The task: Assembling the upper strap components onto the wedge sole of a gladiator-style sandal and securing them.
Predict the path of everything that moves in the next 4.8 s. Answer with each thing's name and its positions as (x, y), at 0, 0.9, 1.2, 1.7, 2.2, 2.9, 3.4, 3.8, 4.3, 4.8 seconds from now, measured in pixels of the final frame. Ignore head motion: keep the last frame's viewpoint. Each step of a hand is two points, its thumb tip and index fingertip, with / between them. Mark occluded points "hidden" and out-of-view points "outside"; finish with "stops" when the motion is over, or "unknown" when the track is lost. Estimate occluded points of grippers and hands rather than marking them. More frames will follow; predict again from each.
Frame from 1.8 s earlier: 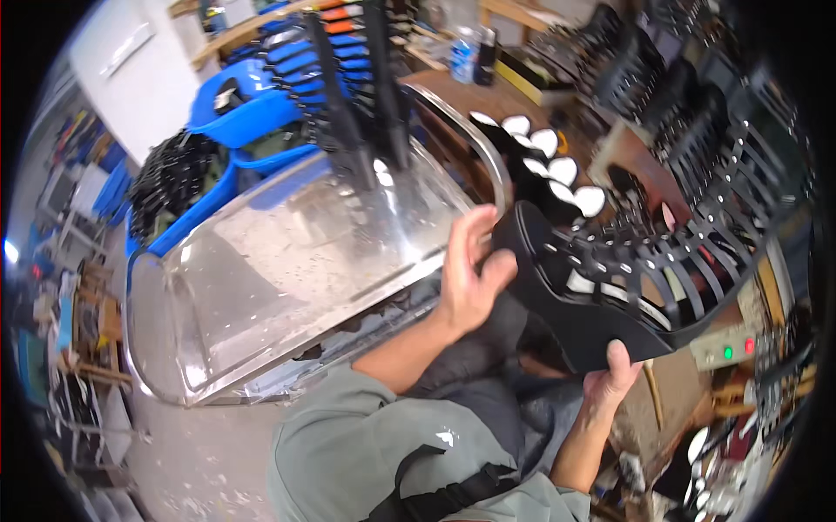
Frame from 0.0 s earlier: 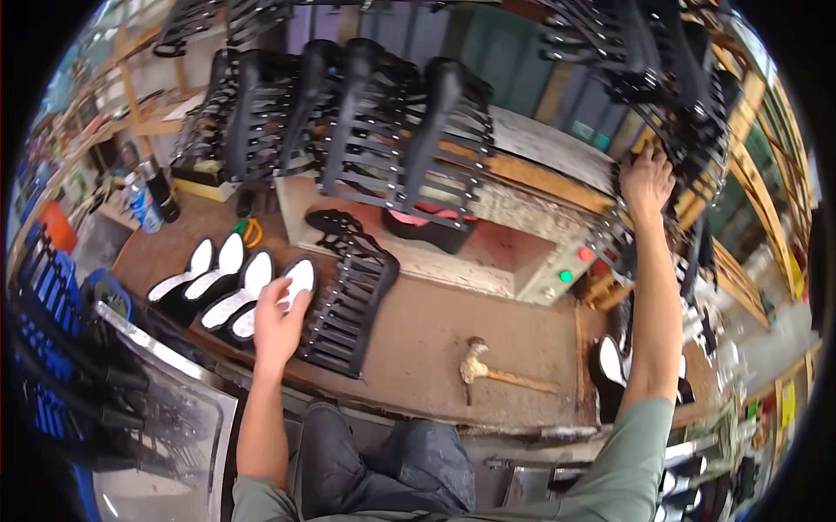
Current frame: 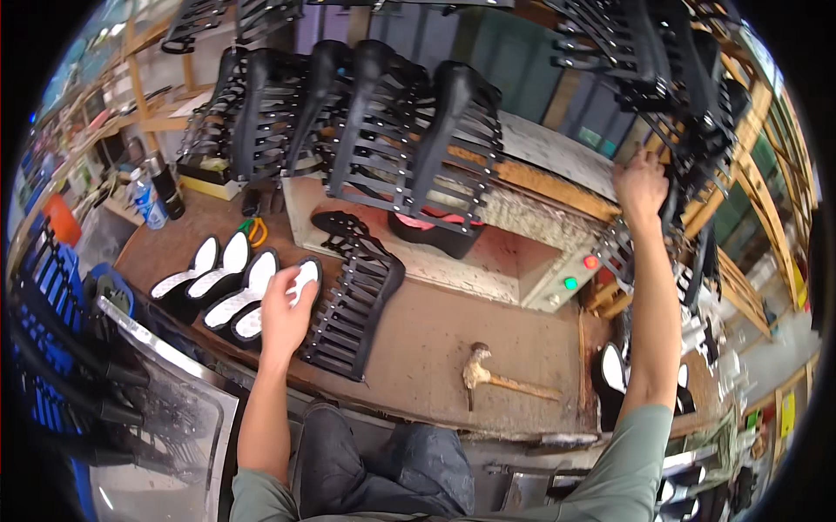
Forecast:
black studded strappy sandal upper: (355, 298) (364, 336) (345, 408) (356, 509) (374, 468) (374, 498) (449, 458) (582, 424) (507, 490) (503, 489)
black studded strappy sandal upper: (673, 144) (500, 135) (536, 269) (352, 308) stops
black wedge sole with white top: (436, 231) (436, 231) (436, 231) (436, 231) (435, 226) (425, 370) (383, 443) (414, 374) (432, 370) (436, 365)
left hand: (305, 289)/(293, 277) (344, 249)/(332, 253) (313, 361)/(302, 312) (344, 490)/(347, 470) (367, 446)/(370, 415) (362, 480)/(333, 422) (446, 476)/(397, 404) (361, 357)/(336, 345) (431, 363)/(424, 332) (448, 403)/(433, 338)
right hand: (607, 156)/(629, 140) (534, 106)/(561, 110) (572, 218)/(580, 184) (383, 279)/(396, 260) (463, 217)/(482, 210) (462, 361)/(483, 330) (463, 457)/(485, 425) (548, 364)/(532, 362) (485, 440)/(473, 417) (482, 441)/(470, 419)

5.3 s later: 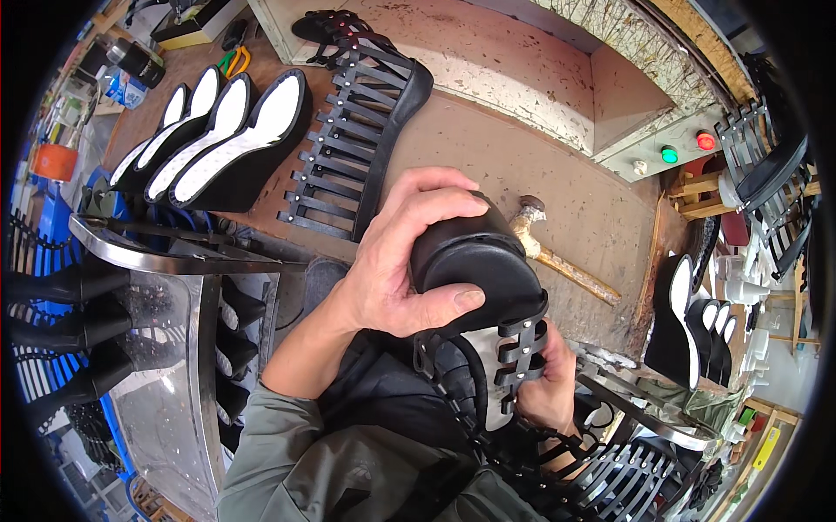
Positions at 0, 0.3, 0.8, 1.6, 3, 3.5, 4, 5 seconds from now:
black studded strappy sandal upper: (516, 437) (517, 438) (513, 440) (518, 435) (505, 451) (504, 462) (511, 466) (514, 491)
black wedge sole with white top: (466, 245) (467, 246) (471, 252) (470, 255) (464, 284) (482, 296) (457, 293) (405, 425)
right hand: (511, 355)/(506, 328) (508, 360)/(506, 327) (507, 358)/(505, 321) (489, 361)/(499, 314) (464, 385)/(494, 329) (498, 365)/(496, 331) (502, 373)/(495, 335) (478, 409)/(470, 385)

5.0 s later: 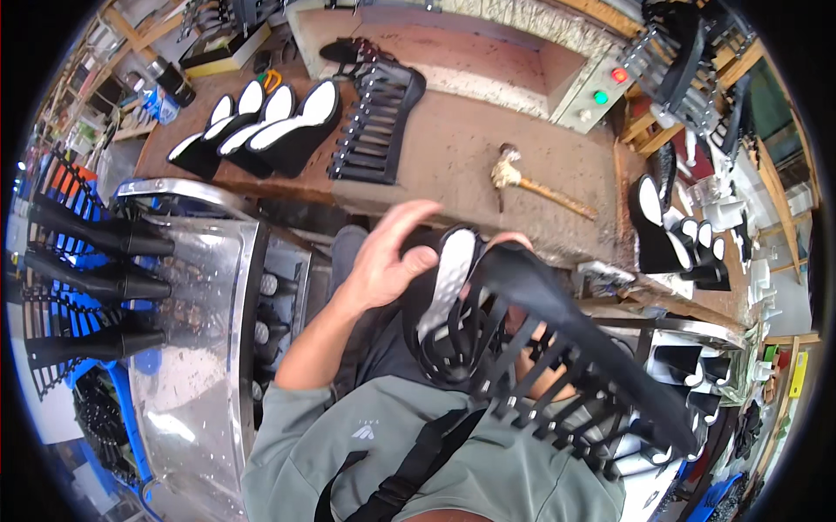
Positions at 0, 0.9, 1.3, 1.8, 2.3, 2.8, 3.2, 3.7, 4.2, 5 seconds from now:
black studded strappy sandal upper: (549, 346) (520, 398) (525, 396) (531, 394) (531, 392) (546, 317) (523, 291) (531, 299) (518, 289) (531, 294)
black wedge sole with white top: (438, 294) (421, 339) (431, 343) (439, 344) (451, 350) (446, 317) (422, 319) (425, 329) (414, 353) (421, 357)
left hand: (426, 257)/(428, 224) (420, 401)/(436, 300) (431, 402)/(448, 300) (437, 402)/(455, 299) (462, 414)/(453, 310) (483, 318)/(456, 271) (452, 308)/(449, 242) (462, 311)/(453, 247) (471, 281)/(446, 252) (476, 275)/(455, 246)
right hand: (492, 262)/(482, 258) (462, 346)/(470, 318) (472, 347)/(482, 316) (478, 350)/(484, 314) (490, 356)/(484, 320) (482, 293)/(494, 278) (489, 316)/(492, 306) (481, 279)/(476, 280) (463, 305)/(468, 305) (446, 292)/(453, 294)

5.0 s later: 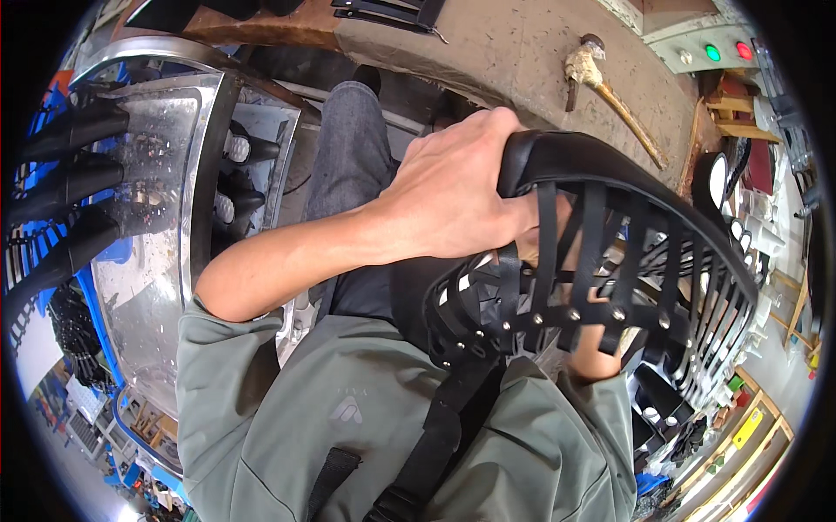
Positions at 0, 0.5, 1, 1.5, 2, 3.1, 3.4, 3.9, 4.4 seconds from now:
black studded strappy sandal upper: (594, 248) (489, 49) (233, 435) (199, 362) (363, 354) (575, 242) (512, 406) (529, 364) (460, 303)
black wedge sole with white top: (425, 281) (435, 232) (454, 300) (484, 265) (514, 209) (425, 186) (416, 270) (431, 237) (356, 204)
left hand: (539, 196)/(517, 141) (461, 138)/(489, 121) (402, 344)/(450, 247) (445, 192)/(465, 113) (427, 170)/(488, 64) (378, 54)/(453, 82) (502, 206)/(517, 168) (486, 241)/(497, 134) (380, 113)/(408, 114)
right hand: (479, 196)/(486, 201) (553, 144)/(519, 118) (459, 334)/(484, 209) (465, 323)/(517, 192) (493, 272)/(537, 142) (490, 183)/(438, 155) (534, 243)/(573, 114) (518, 226)/(584, 114) (636, 105)/(630, 99)

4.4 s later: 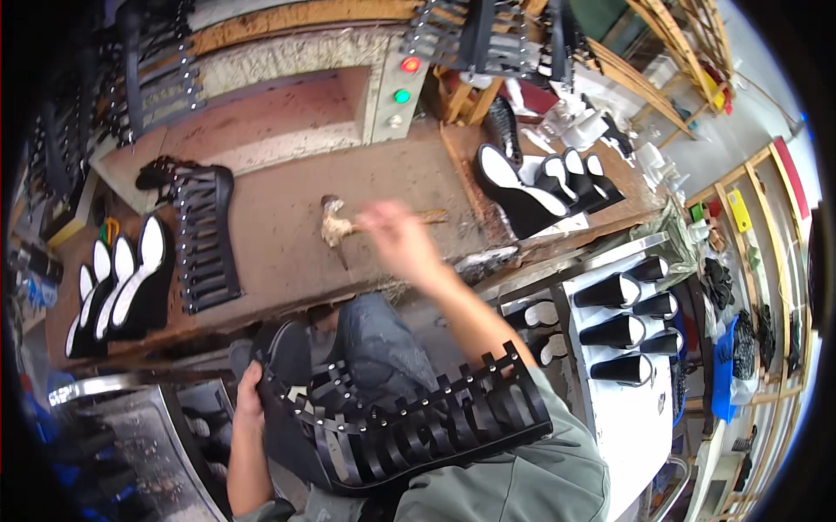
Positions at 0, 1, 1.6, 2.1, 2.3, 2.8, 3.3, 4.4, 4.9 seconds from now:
black studded strappy sandal upper: (398, 431) (331, 367) (363, 367) (394, 434) (388, 445) (367, 470) (370, 479) (369, 473) (363, 476)
black wedge sole with white top: (285, 424) (265, 432) (288, 424) (290, 462) (287, 466) (285, 469) (258, 463) (271, 473) (279, 476)
black wedge sole with white top: (516, 193) (223, 126) (221, 140) stops
wooden-handled hammer: (359, 224) (359, 224) (337, 231) (274, 356) (247, 392) (319, 450) (307, 413) (441, 453) (339, 430)
left hand: (252, 364)/(269, 349) (220, 403)/(233, 381) (228, 390)/(251, 367) (243, 442)/(239, 376) (248, 447)/(237, 379) (254, 452)/(237, 391) (214, 403)/(238, 346) (217, 416)/(234, 384) (237, 410)/(251, 366)
right hand: (363, 222)/(362, 216) (259, 121)/(257, 105) (367, 237)/(328, 216) (281, 286)/(259, 295) (257, 343)/(246, 340) (332, 469)/(311, 445) (321, 391)/(305, 375) (439, 498)/(413, 483) (349, 443)/(329, 430)

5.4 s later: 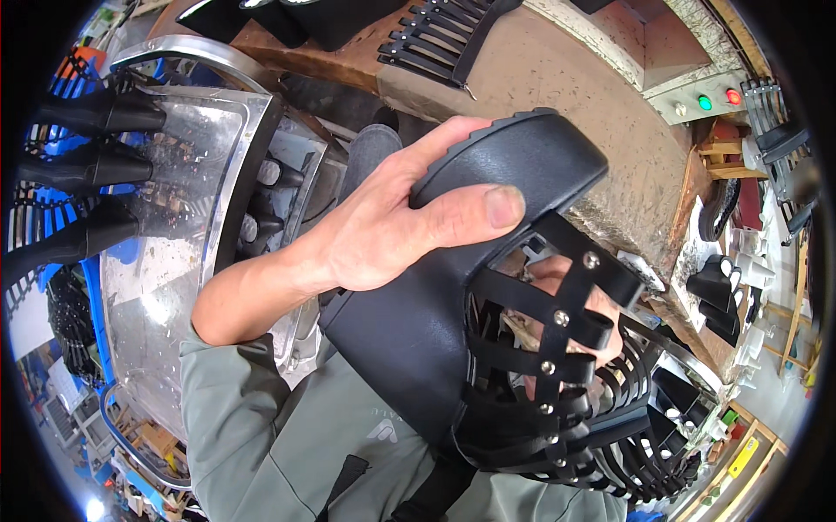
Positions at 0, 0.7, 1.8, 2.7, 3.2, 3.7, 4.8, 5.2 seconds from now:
black studded strappy sandal upper: (555, 398) (550, 269) (587, 272) (568, 399) (616, 295) (612, 264) (568, 260) (549, 245)
black wedge sole with white top: (418, 300) (423, 240) (363, 273) (423, 363) (462, 265) (422, 310) (399, 317) (399, 315)
wooden-handled hammer: (575, 333) (508, 347) hidden (551, 371) (566, 341) (589, 281) (540, 283) (567, 352)
left hand: (520, 207)/(513, 146) (431, 293)/(422, 206) (397, 319)/(392, 213) (412, 398)/(436, 331) (469, 330)/(476, 235) (543, 219)/(532, 229) (507, 198)/(517, 239) (447, 182)/(479, 211)
right hand: (529, 388)/(534, 318) (463, 206)/(458, 175) (508, 204)/(514, 184) (449, 224)/(440, 201) (551, 234)/(516, 212) (624, 283)/(570, 245) (587, 300)/(547, 257) (516, 375)/(508, 343)

